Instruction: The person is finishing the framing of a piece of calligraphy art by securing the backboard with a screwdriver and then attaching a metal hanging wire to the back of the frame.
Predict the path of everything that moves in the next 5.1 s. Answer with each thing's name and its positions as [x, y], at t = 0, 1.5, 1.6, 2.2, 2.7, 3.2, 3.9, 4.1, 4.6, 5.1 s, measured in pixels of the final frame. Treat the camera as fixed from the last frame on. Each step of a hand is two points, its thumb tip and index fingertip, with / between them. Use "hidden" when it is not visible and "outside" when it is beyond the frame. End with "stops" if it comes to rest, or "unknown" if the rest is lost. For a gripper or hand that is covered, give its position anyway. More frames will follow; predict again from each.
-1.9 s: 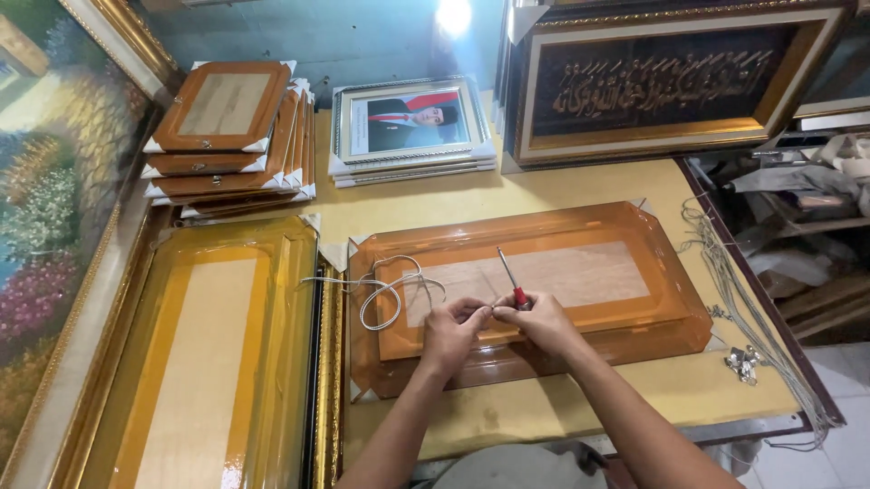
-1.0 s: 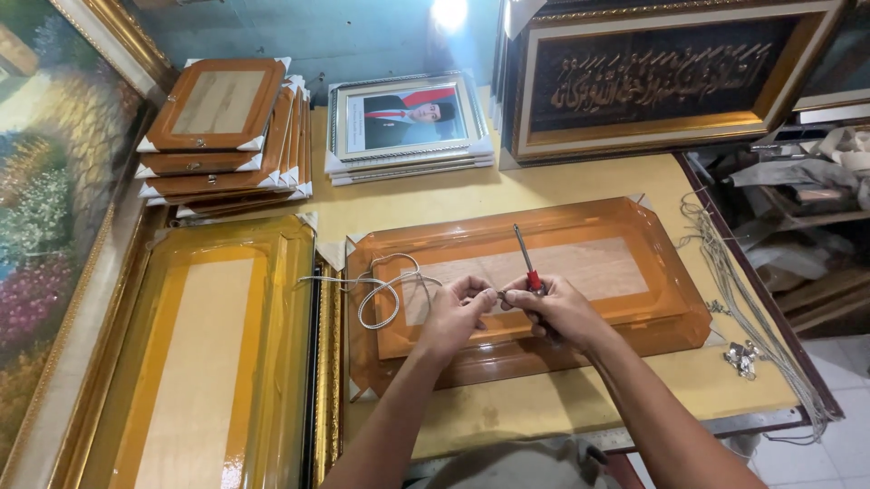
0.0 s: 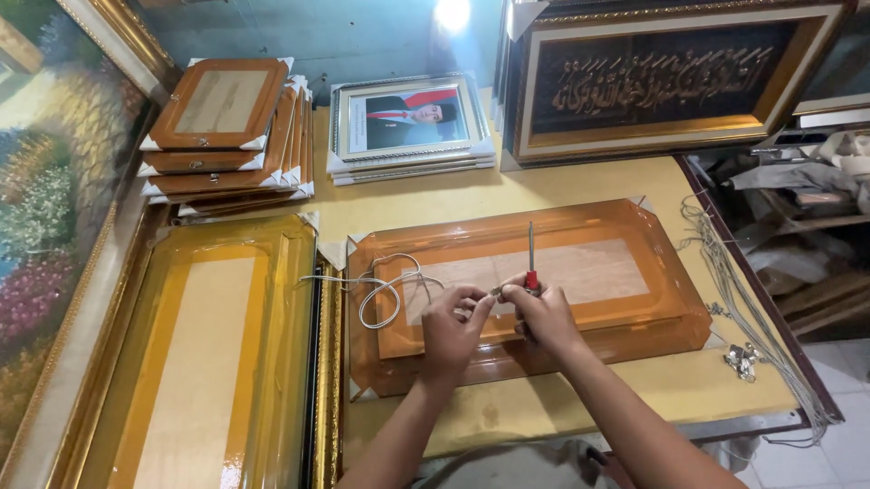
red-handled screwdriver: [531, 281] [481, 291] [477, 291] [470, 293] [505, 287] [531, 279] [528, 277] [527, 278] [520, 280] [516, 285]
small metal ring hanger: [498, 292] [461, 306] [461, 306] [461, 306] hidden hidden hidden hidden hidden hidden
small metal ring hanger: hidden hidden hidden hidden [466, 301] [494, 288] stops
left hand: [491, 298]/[485, 294] [444, 309]/[446, 304] [443, 309]/[445, 300] [447, 310]/[448, 300] [461, 301]/[457, 292] [483, 294]/[485, 285] [480, 294]/[482, 284] [480, 294]/[483, 285] [481, 297]/[485, 289] [493, 300]/[493, 290]
right hand: [502, 289]/[504, 293] [478, 308]/[482, 305] [476, 312]/[479, 307] [471, 307]/[475, 305] [479, 303]/[477, 294] [505, 296]/[500, 282] [499, 290]/[494, 282] [499, 288]/[494, 283] [495, 286]/[494, 292] [497, 290]/[499, 293]

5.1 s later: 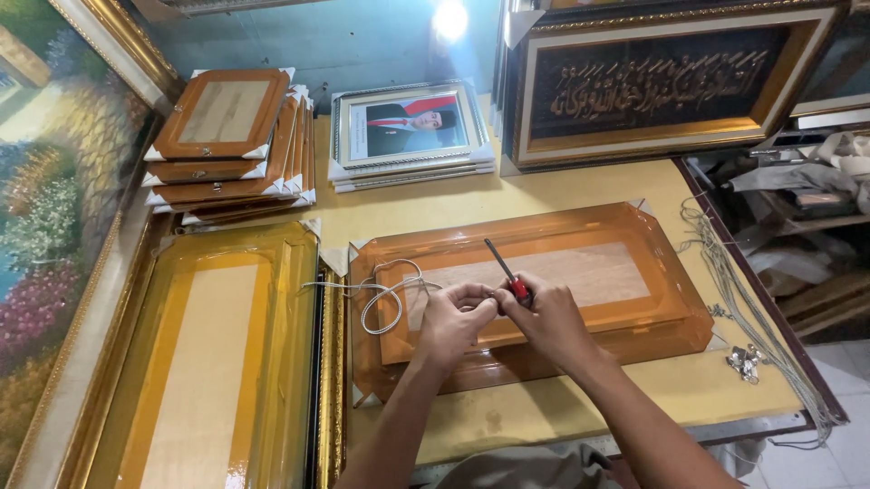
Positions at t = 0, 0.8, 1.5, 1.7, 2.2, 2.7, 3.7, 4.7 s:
red-handled screwdriver: [519, 289] [527, 291] [657, 317] [748, 338] [804, 356] [718, 305] [476, 280] [521, 283]
small metal ring hanger: [495, 299] [505, 299] [650, 324] [687, 331] [774, 346] hidden hidden hidden
small metal ring hanger: hidden hidden hidden hidden hidden [702, 297] [465, 302] [488, 297]
left hand: [497, 304]/[496, 295] [498, 297]/[502, 299] [558, 331]/[562, 312] [584, 329]/[600, 307] [672, 319]/[679, 311] [591, 297]/[592, 288] [457, 309]/[457, 302] [478, 301]/[483, 289]
right hand: [500, 295]/[502, 297] [516, 299]/[521, 304] [637, 315]/[642, 332] [731, 336]/[729, 351] [796, 357]/[779, 361] [706, 301]/[696, 308] [477, 302]/[484, 295] [500, 302]/[497, 286]

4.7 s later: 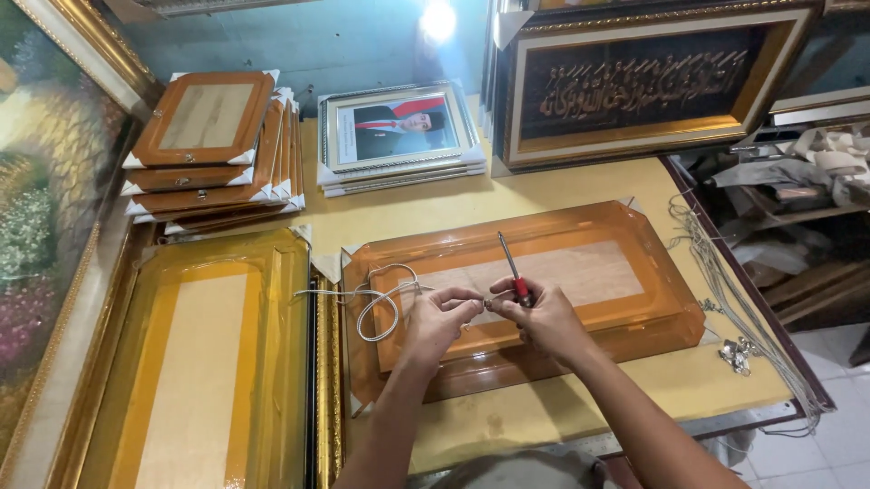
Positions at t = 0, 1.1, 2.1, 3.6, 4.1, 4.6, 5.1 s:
red-handled screwdriver: [521, 288] [530, 290] [530, 292] [785, 350] [692, 311] [490, 304] [471, 297]
small metal ring hanger: [488, 303] [496, 312] [509, 303] [759, 342] hidden hidden hidden
left hand: [478, 308]/[482, 295] [488, 304]/[493, 306] [499, 311]/[508, 303] [646, 302]/[651, 306] [546, 315]/[550, 314] [421, 361]/[429, 356] [423, 339]/[429, 329]
right hand: [500, 308]/[496, 292] [497, 309]/[506, 303] [511, 294]/[516, 301] [777, 349]/[770, 348] [676, 311]/[668, 310] [483, 311]/[488, 315] [463, 311]/[469, 307]

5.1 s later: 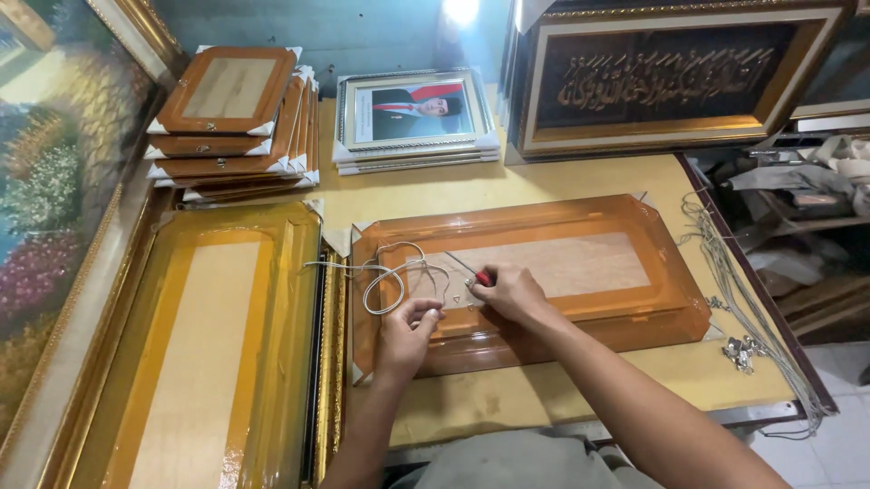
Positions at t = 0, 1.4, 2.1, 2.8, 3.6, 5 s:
small metal ring hanger: [469, 283] [467, 281] [462, 292] [464, 296] [462, 298] [466, 312]
left hand: [433, 313]/[440, 305] [452, 295]/[450, 286] [454, 298]/[455, 291] [463, 302]/[460, 297] [458, 306]/[460, 293] [465, 318]/[466, 307]
right hand: [474, 289]/[480, 287] [465, 283]/[469, 278] [467, 296]/[462, 285] [459, 300]/[466, 285] [466, 300]/[472, 288] [464, 306]/[478, 300]

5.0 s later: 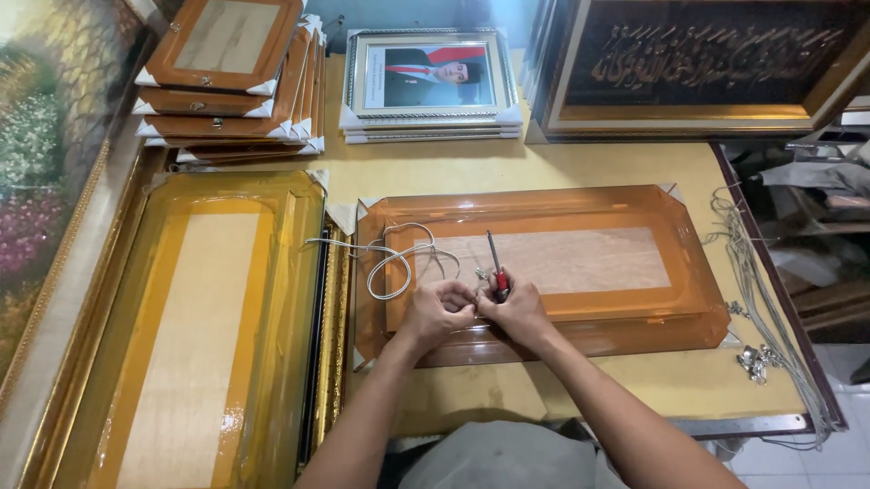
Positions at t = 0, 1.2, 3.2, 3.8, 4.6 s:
red-handled screwdriver: [502, 281] [495, 282] [815, 335] [509, 261] [528, 252]
small metal ring hanger: [477, 304] [477, 285] hidden hidden hidden
small metal ring hanger: hidden hidden [776, 343] [492, 271] [504, 255]
left hand: [476, 311]/[477, 299] [471, 287]/[461, 273] [439, 266]/[435, 263] [461, 288]/[457, 274] [462, 274]/[462, 279]
right hand: [474, 297]/[490, 292] [478, 287]/[476, 292] [780, 329]/[777, 325] [499, 271]/[503, 272] [500, 257]/[501, 259]

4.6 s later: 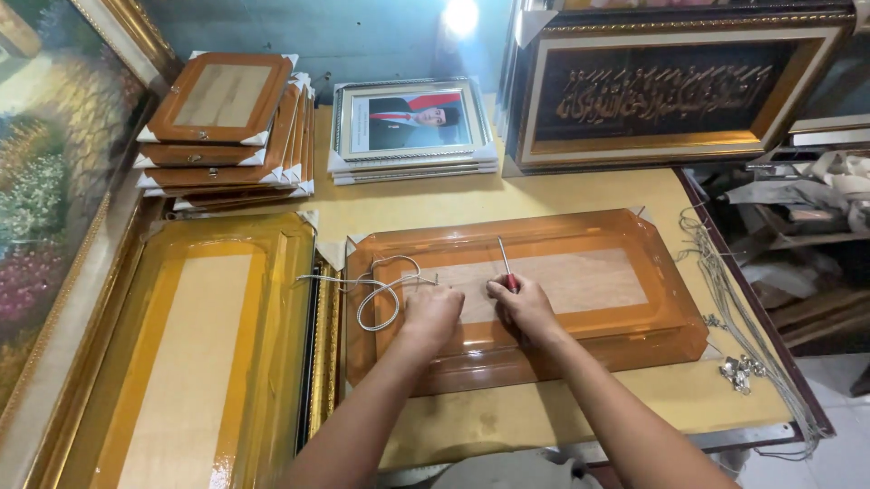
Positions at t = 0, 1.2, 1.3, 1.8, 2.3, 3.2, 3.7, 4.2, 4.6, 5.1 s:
red-handled screwdriver: [513, 284] [500, 296] stops
small metal ring hanger: [491, 288] [476, 306] [478, 305] [485, 311] [481, 302] stops
left hand: [452, 308]/[452, 313] [472, 304]/[477, 311] [474, 303]/[478, 310] [479, 314]/[486, 315] [471, 306]/[474, 307] [467, 304]/[468, 304] [475, 308]/[480, 312] stops
right hand: [486, 290]/[488, 292] [479, 305]/[477, 304] [482, 303]/[477, 305] [490, 302]/[487, 303] [485, 298]/[483, 296] [483, 306]/[479, 298] [485, 306]/[477, 299] [483, 305]/[478, 296] [483, 300]/[479, 297] [476, 307]/[480, 301]

